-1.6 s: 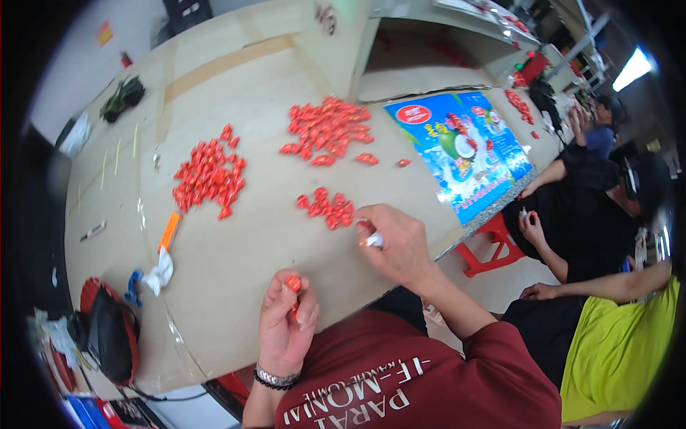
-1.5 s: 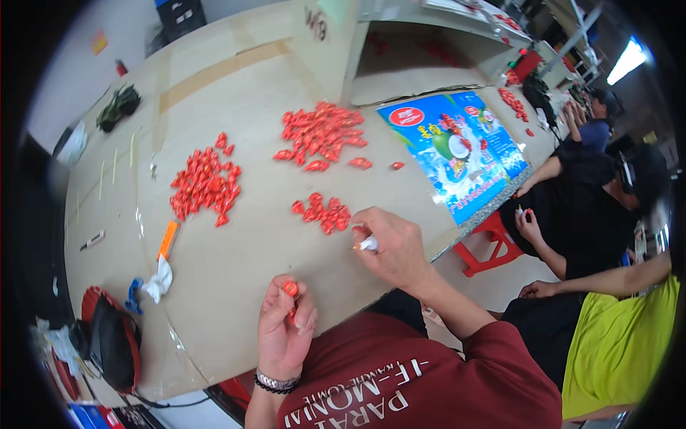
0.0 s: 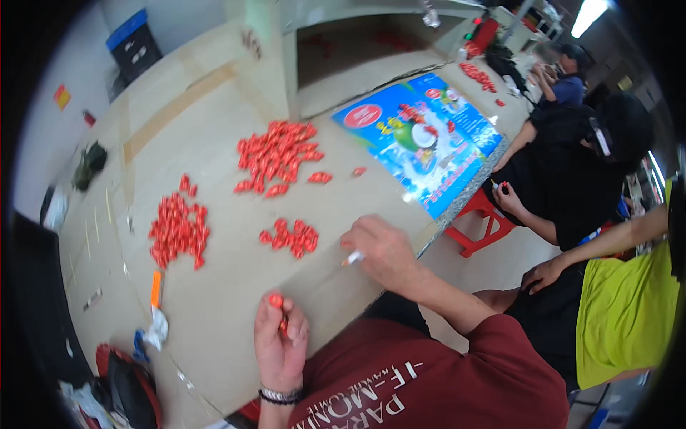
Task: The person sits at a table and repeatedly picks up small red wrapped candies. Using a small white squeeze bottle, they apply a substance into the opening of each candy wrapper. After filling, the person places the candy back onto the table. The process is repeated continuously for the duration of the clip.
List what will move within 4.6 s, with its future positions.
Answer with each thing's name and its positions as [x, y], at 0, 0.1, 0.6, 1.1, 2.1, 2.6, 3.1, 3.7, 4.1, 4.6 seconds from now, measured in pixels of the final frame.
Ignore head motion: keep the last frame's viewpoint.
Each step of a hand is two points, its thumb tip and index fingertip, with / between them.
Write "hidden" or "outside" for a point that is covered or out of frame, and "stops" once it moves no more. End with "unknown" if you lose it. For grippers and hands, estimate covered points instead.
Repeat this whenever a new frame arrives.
white squeeze bottle with needle tip: [355, 257] [367, 248] [334, 270] [334, 279] [328, 292] [334, 292] [339, 289] [339, 175] [346, 185] [318, 292]
red cone-shaped candy piece: [275, 300] [284, 293] [289, 303] [293, 309] [296, 322] [301, 321] [303, 316] [309, 190] stops
small red candy piece: hidden hidden [301, 298] [301, 306] [299, 321] [304, 319] [306, 315] [317, 194] stops
red cone-shaped candy piece: [283, 324] [290, 325] [275, 325] [276, 332] [283, 341] [290, 340] [288, 337] [288, 330] [285, 328] hidden
left hand: [270, 304]/[278, 298] [277, 297]/[285, 292] [285, 304]/[289, 299] [290, 313]/[292, 307] [301, 324]/[298, 322] [304, 320]/[302, 321] [308, 318]/[302, 313] [275, 315]/[277, 298] [266, 316]/[280, 309] [277, 307]/[288, 302]
right hand: [355, 245]/[352, 242] [346, 247]/[346, 243] [304, 292]/[311, 288] [304, 301]/[310, 296] [305, 318]/[312, 314] [313, 317]/[316, 315] [313, 314]/[319, 311] [324, 184]/[329, 184] [326, 200]/[329, 189] [293, 309]/[294, 300]

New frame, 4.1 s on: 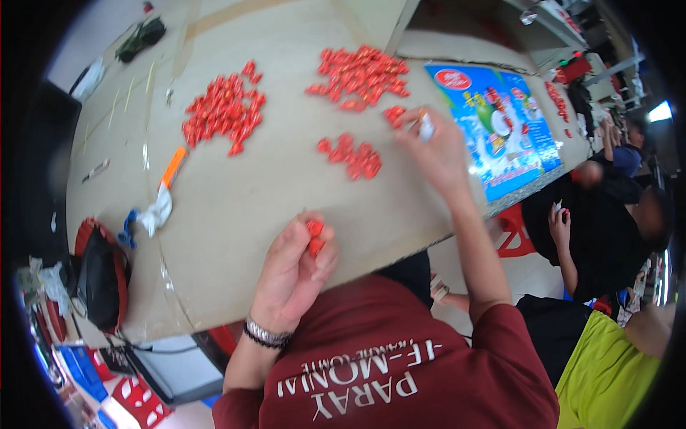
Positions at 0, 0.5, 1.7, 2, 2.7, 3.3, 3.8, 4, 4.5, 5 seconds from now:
white squeeze bottle with needle tip: [426, 128] [368, 219] [398, 211] [396, 226] [378, 235] [382, 237] [384, 239] [383, 241] [400, 223] [404, 210]
red cone-shaped candy piece: [315, 247] hidden [313, 253] [316, 253] [321, 255] [311, 251] [302, 247] [299, 245] [298, 245] [301, 251]
left hand: [299, 226]/[317, 223] [315, 219]/[328, 219] [295, 222]/[314, 222] [295, 224]/[315, 221] [308, 231]/[322, 223] [309, 235]/[313, 222] [314, 239]/[306, 221] [316, 242]/[303, 223] [312, 238]/[302, 218] [300, 233]/[305, 221]
right hand: [401, 134]/[407, 124] [333, 228]/[337, 218] [394, 221]/[405, 191] [393, 240]/[407, 213] [368, 250]/[378, 232] [375, 251]/[389, 236] [381, 256]/[394, 237] [379, 258]/[392, 239] [396, 238]/[417, 211] [395, 226]/[418, 199]

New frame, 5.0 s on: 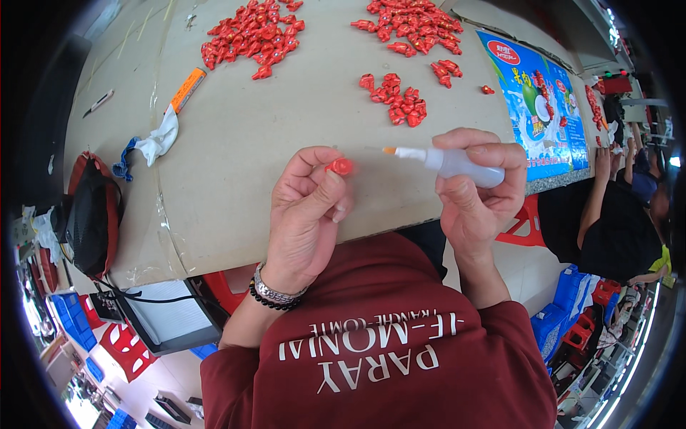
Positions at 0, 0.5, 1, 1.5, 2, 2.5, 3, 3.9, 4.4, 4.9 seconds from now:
white squeeze bottle with needle tip: [461, 165] [478, 117] [436, 137] [453, 152] [438, 162] [425, 167] [448, 167] [447, 184] [434, 189] [429, 199]
red cone-shaped candy piece: [341, 166] [331, 170] [340, 172] [353, 170] [360, 171] [351, 169] [345, 169] [362, 175] [369, 180] [371, 189]
small red candy piece: [414, 119] [414, 119] [416, 135] [408, 144] [384, 165] [408, 152] [410, 158] [398, 173] [378, 183] [375, 187]
red cone-shaped candy piece: [328, 194] [331, 201] [334, 205] hidden hidden hidden hidden hidden [330, 208] [333, 212]
left hand: [330, 172]/[336, 159] [319, 171]/[335, 170] [331, 174]/[344, 172] [340, 175]/[351, 168] [348, 175]/[356, 167] [339, 174]/[348, 165] [334, 175]/[344, 161] [353, 181]/[357, 171] [361, 192]/[362, 182] [366, 194]/[360, 191]
right hand: [448, 181]/[477, 156] [445, 118]/[456, 92] [423, 139]/[419, 125] [413, 153]/[409, 135] [391, 171]/[385, 155] [424, 161]/[420, 147] [425, 162]/[419, 143] [405, 178]/[406, 165] [388, 184]/[391, 172] [381, 191]/[386, 182]

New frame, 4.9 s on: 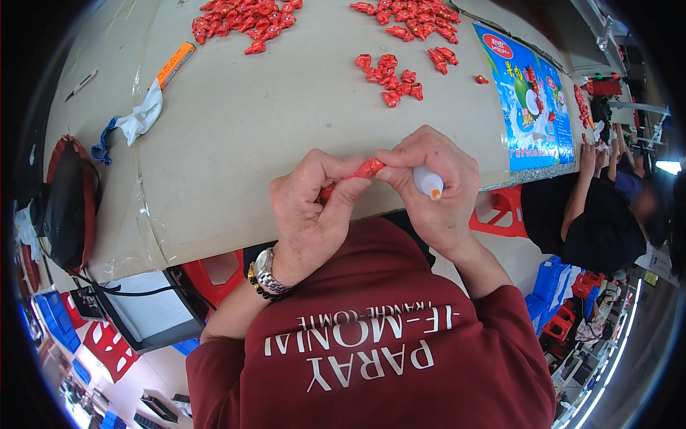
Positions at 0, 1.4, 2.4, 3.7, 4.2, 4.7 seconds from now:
white squeeze bottle with needle tip: [428, 181] [419, 203] [489, 98] [503, 118] [445, 154] [422, 157]
red cone-shaped candy piece: [362, 172] [364, 183] [445, 93] stops
small red candy piece: [374, 166] [393, 183] [457, 96] stops
red cone-shaped candy piece: [326, 193] [345, 193] [346, 156] [352, 145] [342, 142] [343, 147]
tiny red candy piece: [481, 79] [481, 79] [480, 80] hidden [486, 100] [486, 100]
left hand: [362, 174]/[356, 171] [377, 183]/[363, 185] [343, 155]/[350, 141] [327, 126]/[363, 134] [322, 136]/[345, 133] [327, 139]/[349, 139]
right hand: [378, 172]/[384, 162] [393, 178]/[407, 180] [472, 90]/[479, 88] [481, 115]/[490, 92] [427, 169]/[451, 142] [416, 168]/[433, 155]

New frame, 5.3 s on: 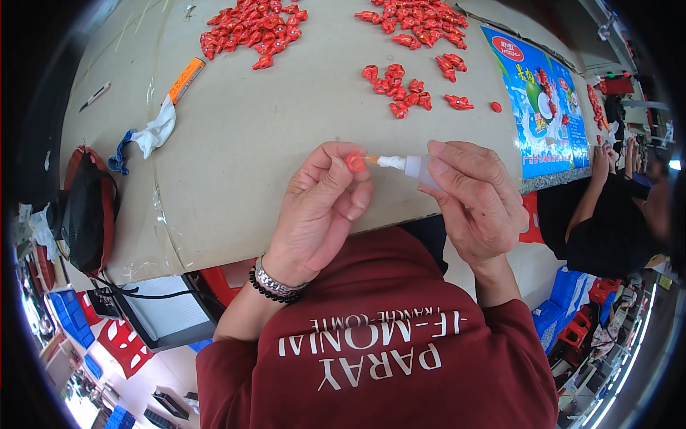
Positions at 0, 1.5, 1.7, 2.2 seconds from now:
white squeeze bottle with needle tip: [431, 169] [428, 171] [458, 163] [478, 113]
left hand: [338, 157]/[358, 153] [335, 162]/[340, 149] [331, 162]/[340, 151] [331, 165]/[344, 160]
right hand: [431, 180]/[438, 167] [430, 180]/[442, 171] [448, 170]/[467, 149] [451, 114]/[460, 104]

